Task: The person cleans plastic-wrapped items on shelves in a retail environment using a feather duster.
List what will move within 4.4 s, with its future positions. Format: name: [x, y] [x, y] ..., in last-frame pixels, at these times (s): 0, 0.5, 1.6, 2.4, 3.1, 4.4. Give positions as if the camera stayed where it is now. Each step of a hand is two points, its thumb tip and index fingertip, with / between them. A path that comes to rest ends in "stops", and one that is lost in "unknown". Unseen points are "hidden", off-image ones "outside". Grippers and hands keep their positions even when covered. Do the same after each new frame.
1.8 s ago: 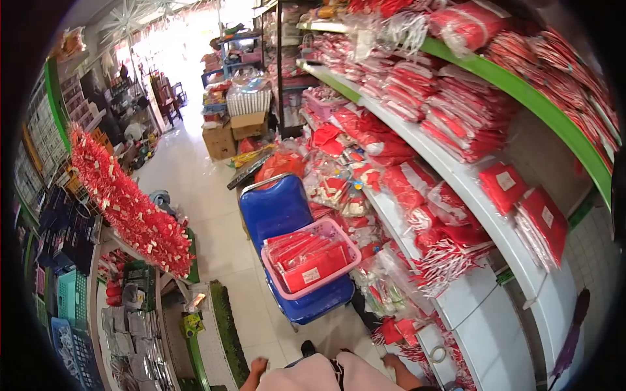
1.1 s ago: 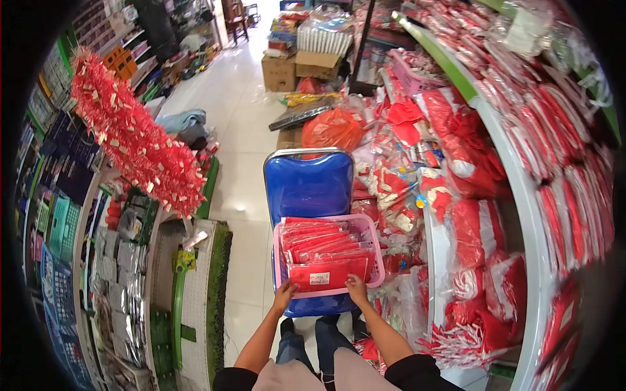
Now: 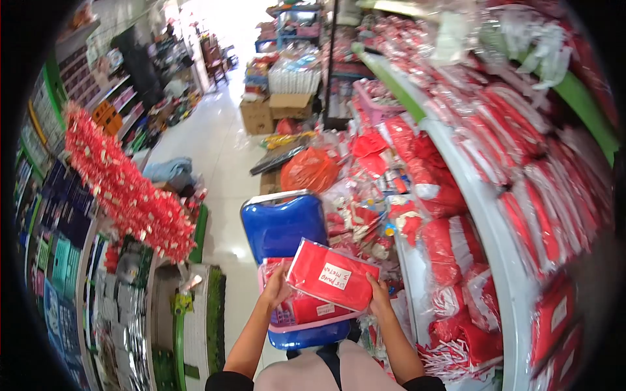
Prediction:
red plastic-wrapped packet with white label: [333, 276] [380, 292] hidden hidden hidden hidden
left hand: [285, 262]/[302, 264] [356, 290]/[379, 288] unknown
right hand: [368, 274]/[364, 273] [398, 377]/[409, 344] unknown

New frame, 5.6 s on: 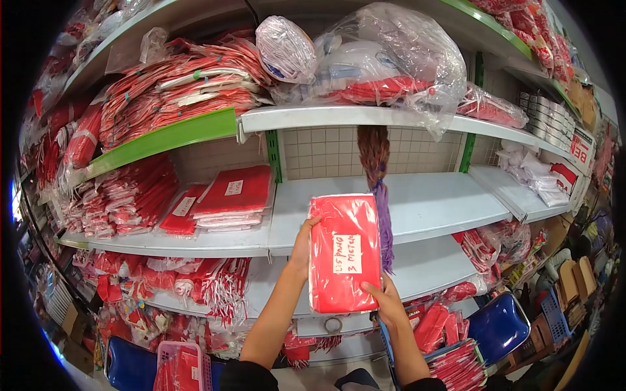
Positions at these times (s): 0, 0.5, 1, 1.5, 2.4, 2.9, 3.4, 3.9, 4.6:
red plastic-wrapped packet with white label: [344, 253] [345, 248] [305, 218] [318, 224] [313, 223] [318, 221] [320, 221] [317, 224] [293, 205]
purple and brown feather duster: [381, 210] [370, 215] [338, 244] [341, 241] [342, 244] [329, 253] [324, 246] [377, 215] [379, 212]
left hand: [317, 217]/[331, 220] [352, 243]/[341, 228] [285, 198]/[305, 195] [289, 199]/[309, 199] [280, 198]/[299, 196] [280, 201]/[296, 196] [273, 205]/[294, 202] [276, 203]/[301, 200] [235, 209]/[287, 198]
right hand: [365, 283]/[368, 266] [347, 290]/[352, 270] [348, 302]/[348, 314] [350, 296]/[355, 310] [355, 295]/[361, 313] [347, 306]/[357, 323] [355, 293]/[360, 302] [388, 249]/[391, 227] [307, 257]/[305, 223]

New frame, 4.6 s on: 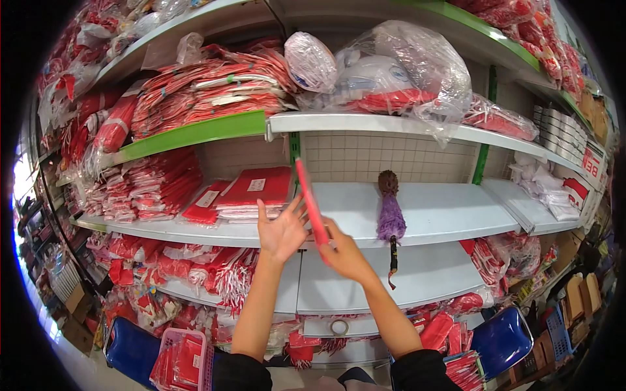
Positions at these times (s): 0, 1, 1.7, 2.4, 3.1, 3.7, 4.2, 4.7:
red plastic-wrapped packet with white label: [311, 202] [258, 186] stops
red plastic-wrapped packet with white label: [187, 361] [187, 361] [187, 361] [187, 361] [187, 361] [187, 361] [140, 342] [151, 341]
left hand: [259, 198]/[306, 192] [229, 187]/[229, 182] [239, 199]/[233, 192] [234, 198]/[231, 192] [229, 350]/[219, 345] outside [180, 375]/[176, 374] [185, 375]/[179, 377]
right hand: [319, 246]/[320, 215] [264, 182]/[271, 173] [263, 199]/[266, 193] [263, 196]/[267, 193] [219, 279]/[217, 274] [242, 368]/[239, 360] [193, 344]/[185, 334] [197, 350]/[190, 338]

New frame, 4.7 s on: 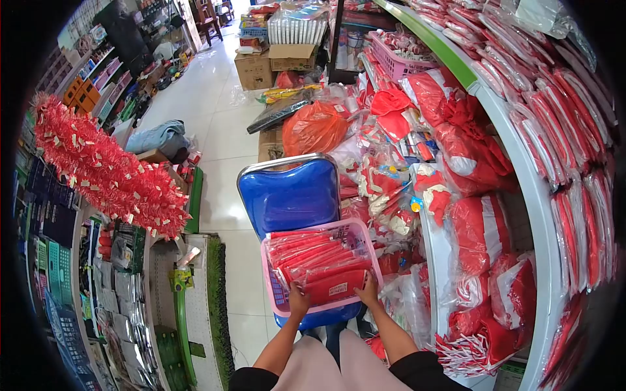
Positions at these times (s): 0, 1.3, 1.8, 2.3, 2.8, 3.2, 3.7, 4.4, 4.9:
red plastic-wrapped packet with white label: [334, 285] outside hidden hidden hidden hidden hidden hidden hidden
left hand: [308, 292]/[300, 283] [462, 360]/[485, 349] unknown
right hand: [353, 286]/[367, 270] outside unknown

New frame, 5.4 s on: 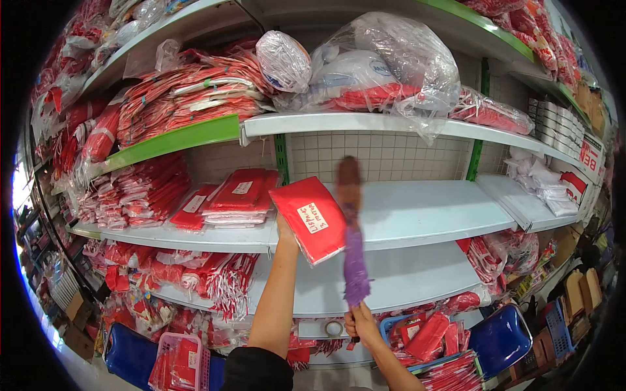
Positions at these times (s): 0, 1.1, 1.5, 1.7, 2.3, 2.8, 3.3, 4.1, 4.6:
red plastic-wrapped packet with white label: [312, 219] [318, 223] [321, 226] [337, 244] [367, 267] [323, 218] [331, 239] [318, 235] [313, 226]
purple and brown feather duster: [354, 249] [334, 245] [397, 242] [410, 233] [400, 205] [326, 238] [357, 228] [301, 272] [325, 247]
left hand: [281, 200]/[297, 198] [284, 198]/[306, 198] [286, 202]/[306, 201] [301, 215]/[322, 213] [358, 258]/[350, 248] [281, 208]/[311, 203] [301, 226]/[331, 219] [274, 245]/[296, 240] [275, 216]/[301, 207]
right hand: [352, 306]/[348, 310] [339, 306]/[339, 313] [389, 302]/[390, 309] [399, 291]/[399, 299] [375, 280]/[377, 265] [348, 306]/[345, 305] [363, 297]/[362, 296] [351, 331]/[352, 337] [358, 316]/[357, 321]

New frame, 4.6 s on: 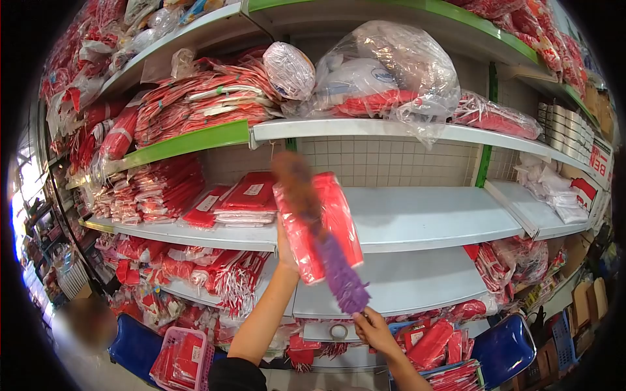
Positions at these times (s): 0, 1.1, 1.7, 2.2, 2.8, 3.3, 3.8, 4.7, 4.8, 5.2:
red plastic-wrapped packet with white label: [319, 228] [261, 219] [272, 189] [261, 191] [256, 191] stops
purple and brown feather duster: [328, 247] [335, 209] [335, 209] [335, 209] [335, 209] [335, 209] [335, 209] [335, 209] [335, 209] hidden
left hand: [280, 215]/[305, 207] [225, 171]/[254, 186] [215, 184]/[225, 185] [226, 197]/[224, 193] [225, 199]/[222, 194] [219, 207]/[217, 201] [257, 380]/[251, 382] outside [193, 384]/[193, 384] [197, 386]/[190, 385]
right hand: [355, 315]/[354, 320] [286, 213]/[299, 194] [282, 171]/[268, 170] [267, 179]/[274, 173] [259, 188]/[261, 187] [252, 208]/[250, 202] [319, 382]/[321, 382] [228, 367]/[231, 367] [217, 364]/[218, 363] [184, 352]/[175, 346]

